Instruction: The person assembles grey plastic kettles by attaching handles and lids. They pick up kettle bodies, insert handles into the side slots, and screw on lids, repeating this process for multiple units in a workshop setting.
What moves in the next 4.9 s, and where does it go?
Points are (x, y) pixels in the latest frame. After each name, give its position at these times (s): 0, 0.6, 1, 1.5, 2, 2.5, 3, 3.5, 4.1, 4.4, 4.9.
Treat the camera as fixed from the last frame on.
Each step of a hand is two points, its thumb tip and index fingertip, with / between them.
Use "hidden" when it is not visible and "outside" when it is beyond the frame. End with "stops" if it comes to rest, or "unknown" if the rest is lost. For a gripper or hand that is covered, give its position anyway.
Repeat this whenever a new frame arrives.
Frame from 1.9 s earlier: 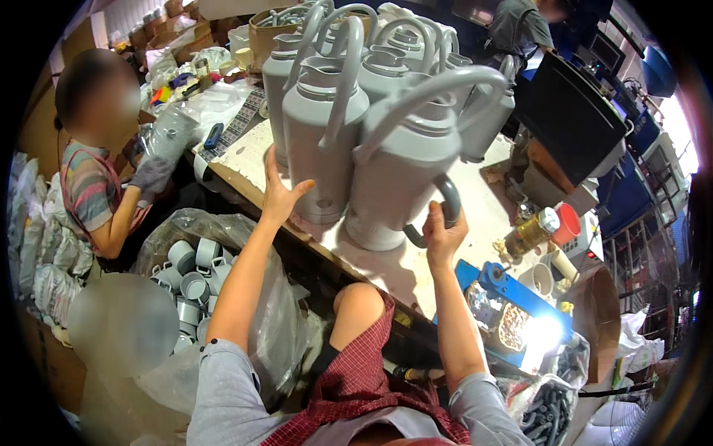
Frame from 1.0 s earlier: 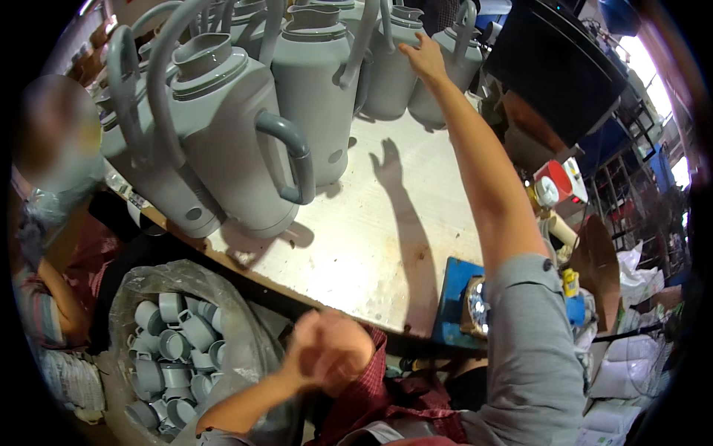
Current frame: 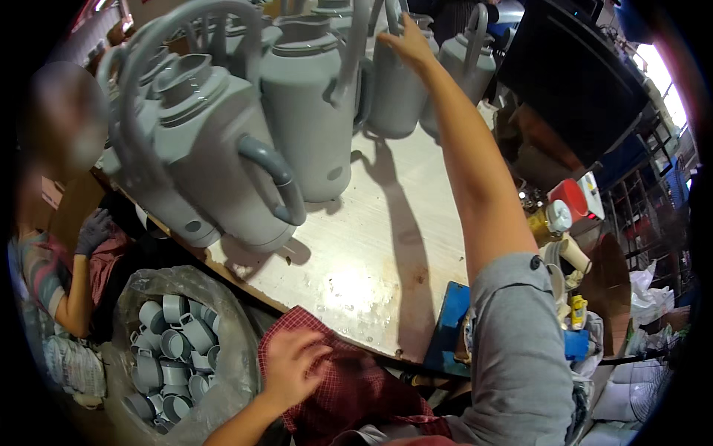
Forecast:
grey kettle body with arched handle: (398, 85) (507, 324) outside outside (366, 423) (359, 404) (324, 367) (331, 324) (396, 321) (491, 324) (505, 320)
left hand: (317, 359)/(317, 353) (312, 328)/(311, 323) (266, 401)/(339, 355) (403, 404)/(391, 394) (345, 394)/(316, 379) (326, 359)/(305, 358) (191, 346)/(206, 329) (196, 354)/(213, 333) (219, 309)/(239, 296) (374, 323)/(383, 314) (429, 333)/(426, 325)

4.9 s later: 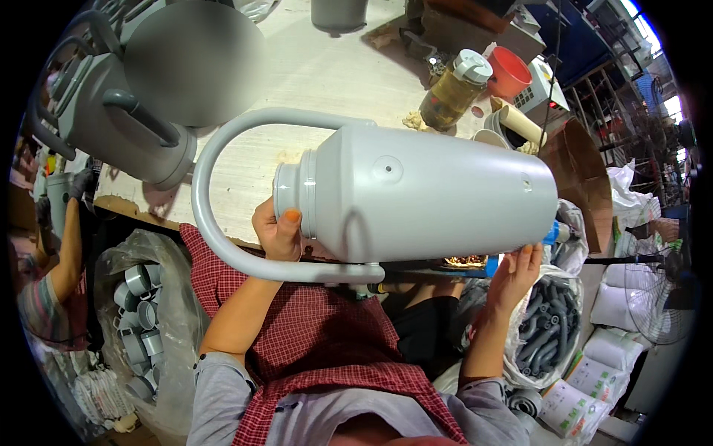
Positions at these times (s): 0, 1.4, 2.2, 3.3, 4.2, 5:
grey kettle body with arched handle: (423, 195) (389, 167) (412, 198) (388, 197) (380, 195) (372, 209)
dark grey curved side handle: hidden hidden (491, 185) (434, 159) (433, 160) (398, 191)
left hand: (289, 211)/(306, 208) (239, 176)/(265, 155) (323, 201)/(335, 199) (337, 204)/(332, 193) (334, 209)/(328, 208) (227, 172)/(259, 182)
right hand: (527, 245)/(527, 236) (560, 323)/(570, 315) (486, 221)/(499, 140) (440, 177)/(427, 130) (435, 179)/(427, 135) (327, 171)/(310, 163)

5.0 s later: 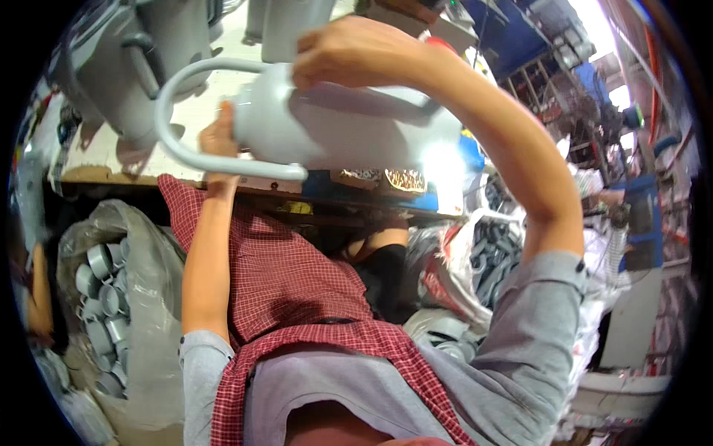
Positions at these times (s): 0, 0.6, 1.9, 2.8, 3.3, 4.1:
grey kettle body with arched handle: (340, 125) (279, 142) (214, 188) (219, 200) (223, 195) (224, 189)
dark grey curved side handle: (362, 98) (293, 65) (127, 119) (123, 123) (161, 139) (160, 126)
left hand: (226, 104)/(247, 119) (137, 140)/(160, 131) (106, 221)/(125, 195) (106, 229)/(124, 203) (112, 244)/(127, 216) (111, 248)/(127, 221)
right hand: (317, 84)/(305, 80) (294, 78)/(283, 48) (353, 92)/(358, 95) (375, 119)/(375, 105) (355, 173)/(346, 166) (371, 94)/(367, 83)

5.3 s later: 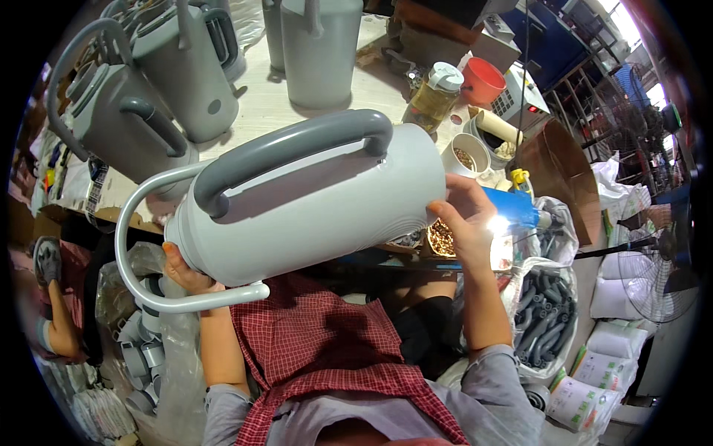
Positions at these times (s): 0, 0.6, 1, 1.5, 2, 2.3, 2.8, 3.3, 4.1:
grey kettle body with arched handle: (312, 206) (309, 207) (306, 208) (295, 207) (284, 200) (288, 185) (244, 190) (250, 279) (250, 362)
dark grey curved side handle: (284, 145) (283, 131) (284, 121) (285, 116) (244, 106) (253, 88) (204, 91) (161, 212) (208, 326)
round grey screw-on lid: hidden hidden hidden hidden hidden hidden hidden (409, 321) (420, 292)
left hand: (163, 245)/(188, 223) (170, 234)/(203, 234) (164, 223)/(190, 214) (162, 221)/(183, 211) (168, 222)/(186, 207) (162, 242)/(191, 214) (116, 242)/(122, 220) (149, 318)/(155, 298) (126, 374)/(129, 351)
right hand: (435, 203)/(441, 177) (422, 165)/(433, 122) (379, 141)/(369, 107) (374, 155)/(373, 121) (334, 143)/(337, 119) (415, 230)/(431, 201) (497, 383)/(502, 369) (400, 370)/(461, 307) (399, 329)/(392, 285)

